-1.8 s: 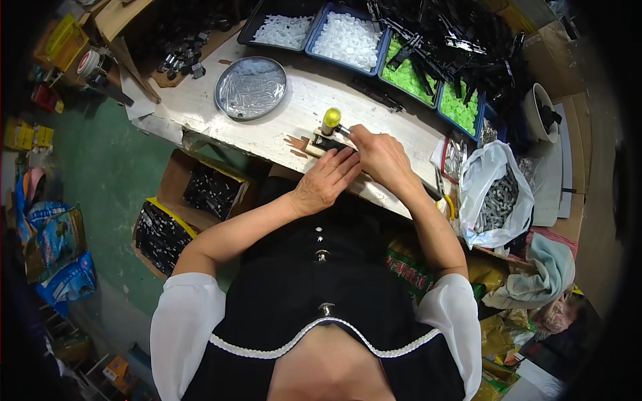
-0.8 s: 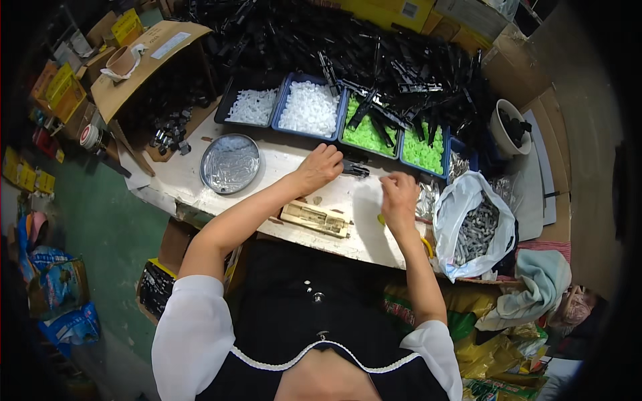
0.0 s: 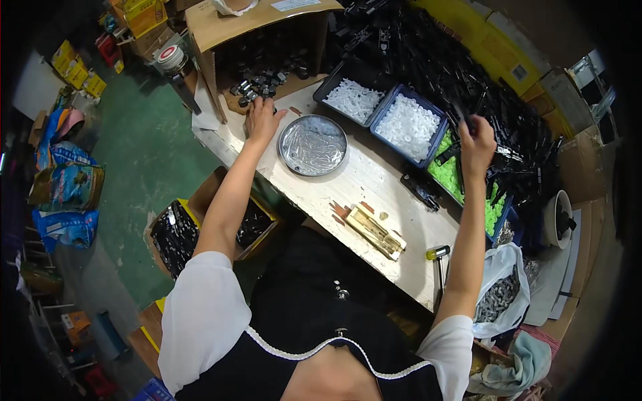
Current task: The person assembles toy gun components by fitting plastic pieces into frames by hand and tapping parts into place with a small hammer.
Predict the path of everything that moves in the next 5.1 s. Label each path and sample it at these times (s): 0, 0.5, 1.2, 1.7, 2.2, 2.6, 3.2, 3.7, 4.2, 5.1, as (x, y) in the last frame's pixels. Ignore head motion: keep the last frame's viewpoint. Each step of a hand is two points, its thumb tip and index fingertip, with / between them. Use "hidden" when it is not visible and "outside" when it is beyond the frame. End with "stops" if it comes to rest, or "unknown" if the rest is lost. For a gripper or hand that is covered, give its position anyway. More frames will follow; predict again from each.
black toy gun frame half: (465, 119) (381, 227) (372, 225) (381, 233) stops
small silver metal block: hidden hidden (345, 195) (363, 215) stops
small white plastic gear: hidden hidden hidden hidden hidden hidden hidden (414, 124) (396, 150) (388, 218)
left hand: (283, 114)/(275, 106) (266, 141)/(273, 133) (338, 199)/(344, 189) (359, 217)/(363, 212) (359, 208)/(359, 204) (397, 156)/(396, 140) (412, 139)/(414, 135) (414, 124)/(418, 123) (395, 152)/(400, 145) (386, 220)/(391, 215)
right hand: (464, 122)/(471, 120) (385, 236)/(390, 226) (366, 224)/(372, 210) (385, 232)/(386, 227) (386, 230)/(388, 226) (473, 262)/(477, 254) (471, 252)/(471, 248) (473, 256)/(473, 255) (476, 253)/(477, 248) (473, 248)/(473, 244)

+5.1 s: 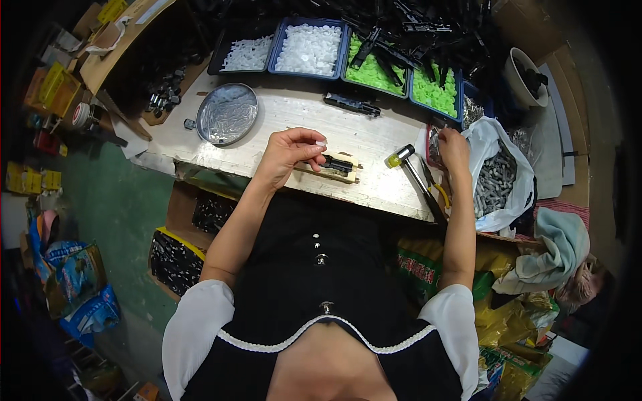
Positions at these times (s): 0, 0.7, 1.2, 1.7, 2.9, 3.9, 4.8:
small white plastic gear: (321, 143) (322, 158) (333, 170) (333, 167) (314, 148) hidden hidden
thin metal pin: hidden (440, 135) (336, 164) (335, 162) hidden hidden hidden
left hand: (319, 147)/(323, 139) (321, 163)/(324, 152) (332, 173)/(334, 151) (333, 171)/(336, 147) (310, 152)/(310, 145) (347, 104)/(344, 101) (347, 116)/(347, 108)
right hand: (444, 140)/(443, 136) (446, 140)/(444, 134) (339, 164)/(339, 160) (341, 163)/(340, 161) (324, 156)/(325, 155) (398, 149)/(401, 147) (377, 130)/(381, 122)

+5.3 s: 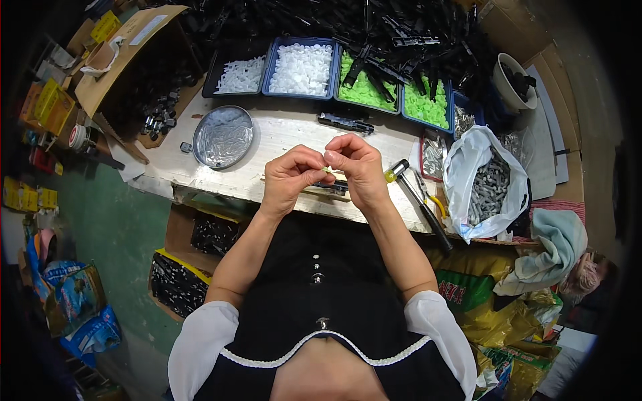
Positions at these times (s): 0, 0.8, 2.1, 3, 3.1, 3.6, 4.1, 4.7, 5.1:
small green plastic gear: (327, 169) (306, 177) hidden hidden hidden hidden hidden hidden hidden
small green plastic gear: hidden hidden hidden (420, 86) (408, 97) (317, 179) stops
thin metal pin: hidden hidden hidden hidden hidden (329, 164) (317, 169) hidden hidden
left hand: (323, 173)/(320, 168) (306, 167)/(305, 164) (383, 130)/(376, 126) (419, 89)/(417, 90) (405, 96)/(404, 96) (314, 182)/(311, 175) (311, 181)/(310, 175) (310, 176)/(310, 171) (305, 178)/(304, 173)
right hand: (330, 152)/(333, 145) (331, 178)/(331, 175) (436, 160)/(436, 157) (438, 158)/(437, 155) (441, 157)/(440, 154) (334, 161)/(330, 158) (320, 165)/(319, 161) (323, 176)/(323, 171) (328, 181)/(329, 177)

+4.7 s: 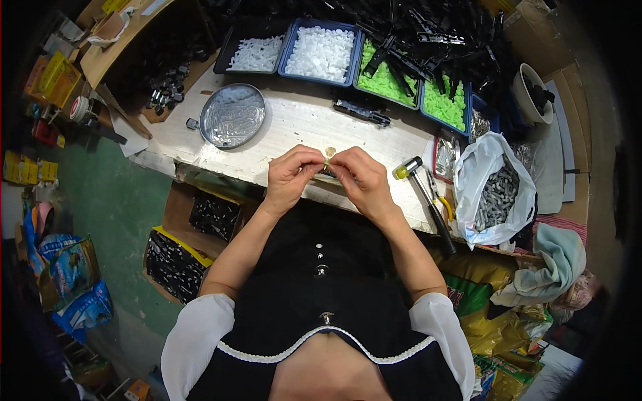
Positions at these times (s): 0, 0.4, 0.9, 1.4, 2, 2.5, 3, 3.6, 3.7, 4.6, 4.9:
small white plastic plunger: hidden hidden hidden hidden hidden hidden (248, 41) hidden hidden (308, 131) (309, 135)
gray plastic cylinder: hidden hidden hidden hidden hidden hidden hidden (472, 157) (469, 158) (327, 141) (323, 142)
left hand: (321, 164)/(322, 159) (315, 165)/(314, 160) (321, 173)/(322, 168) (326, 172)/(326, 159) (326, 172)/(326, 167) (273, 56)/(276, 50) (241, 38)/(239, 36) (249, 90)/(247, 87) (245, 90)/(244, 85) (295, 133)/(301, 125) (301, 135)/(306, 128)
right hand: (335, 166)/(336, 160) (339, 170)/(340, 167) (333, 170)/(332, 165) (482, 165)/(482, 162) (479, 175)/(485, 169) (487, 171)/(491, 172) (496, 185)/(498, 187) (467, 160)/(470, 154) (464, 160)/(467, 154) (335, 153)/(334, 140) (332, 153)/(331, 141)

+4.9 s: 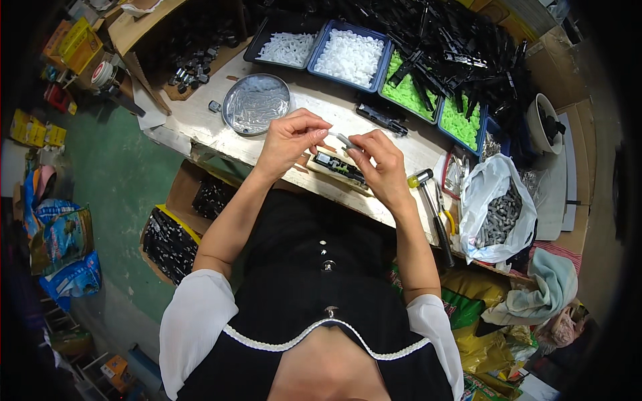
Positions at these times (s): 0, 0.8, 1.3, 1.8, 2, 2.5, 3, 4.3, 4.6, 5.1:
small hammer with yellow head: (419, 178) (419, 178) (419, 178) (419, 178) (419, 178) (419, 178) (419, 178) (420, 179) (403, 176) (368, 174)
gray plastic cylinder: (346, 141) (372, 179) (361, 176) (359, 176) (361, 174) (360, 178) (360, 178) hidden hidden hidden
black toy gun cover half: hidden hidden hidden hidden hidden (421, 85) (437, 95) (349, 170) stops
left hand: (325, 132)/(330, 126) (338, 172)/(341, 158) (342, 175)/(346, 161) (343, 174)/(342, 171) (343, 173)/(343, 170) (339, 175)/(337, 174) (339, 176)/(338, 174) (315, 165)/(338, 161) (322, 167)/(347, 169) (322, 166)/(349, 169)
right hand: (352, 154)/(353, 142) (381, 184)/(382, 182) (371, 178)/(372, 178) (370, 180)/(377, 181) (370, 179)/(377, 182) (418, 102)/(421, 102) (443, 96)/(439, 96) (428, 198)/(431, 195) (409, 202)/(413, 190) (381, 193)/(388, 193)

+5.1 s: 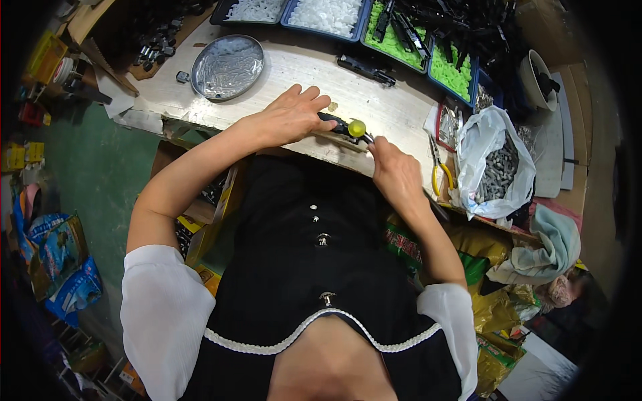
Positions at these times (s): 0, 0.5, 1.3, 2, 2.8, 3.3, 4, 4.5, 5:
small hammer with yellow head: (357, 129) (374, 118) (338, 103) (316, 82) (401, 128) stops
black toy gun frame half: (339, 129) (339, 129) (339, 129) (323, 123) (358, 104) (365, 86) stops
black toy gun cover half: (338, 124) (339, 126) (331, 125) (325, 120) (357, 102) (364, 85) stops
black toy gun frame half: hidden hidden hidden hidden hidden hidden (421, 0) (381, 19) (381, 19)
left hand: (305, 125)/(335, 125) (308, 124)/(334, 125) (304, 121)/(326, 95) (333, 158)/(345, 141) (337, 104)/(355, 98) (340, 81)/(345, 74) (176, 96)/(176, 91) (172, 105)/(171, 101) (172, 107)/(171, 103)
right hand: (373, 149)/(380, 148) (381, 141)/(389, 144) (359, 122)/(362, 123) (336, 100)/(344, 104) (419, 131)/(420, 125) (397, 21)/(394, 15) outside outside outside

